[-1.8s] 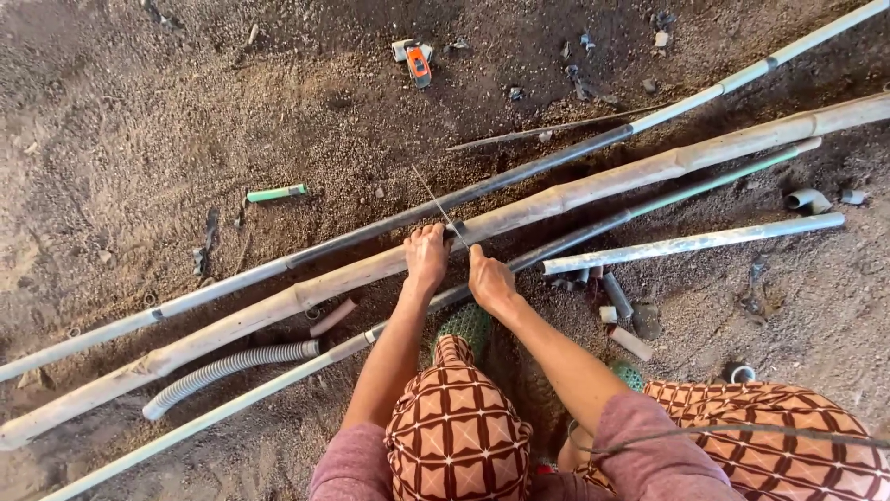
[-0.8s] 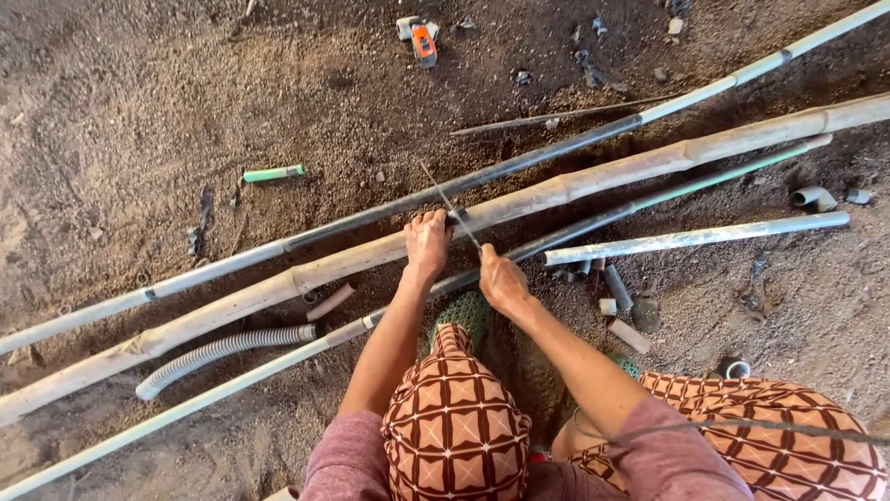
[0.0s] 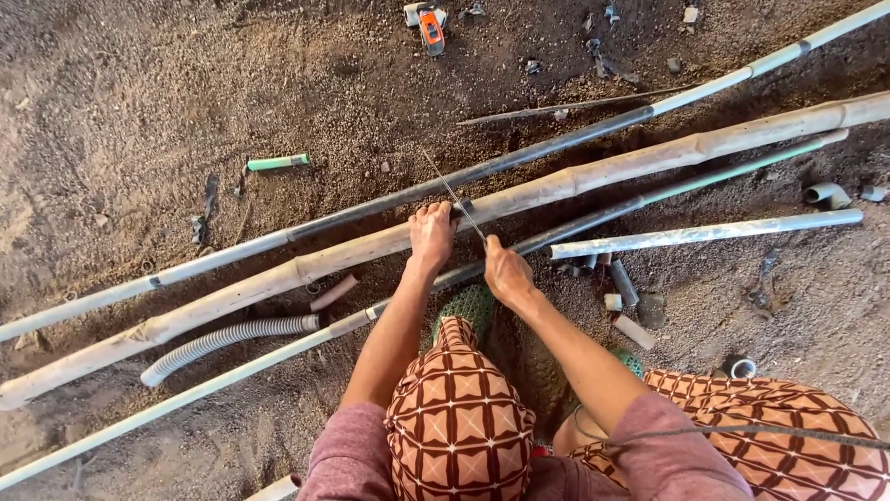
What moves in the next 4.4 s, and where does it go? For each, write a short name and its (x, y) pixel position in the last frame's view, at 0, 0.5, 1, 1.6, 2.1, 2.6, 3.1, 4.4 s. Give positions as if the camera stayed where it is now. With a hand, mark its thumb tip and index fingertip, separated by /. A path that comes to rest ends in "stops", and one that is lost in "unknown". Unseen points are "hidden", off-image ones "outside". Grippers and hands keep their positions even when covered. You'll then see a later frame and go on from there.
thin metal hacksaw blade: (455, 196) (457, 199) (458, 200) (450, 185) (450, 176) stops
right hand: (489, 249)/(488, 252) (489, 248)/(489, 255) (490, 251)/(492, 251) (481, 236)/(480, 239) (485, 225)/(487, 225) (480, 226)/(482, 226) stops

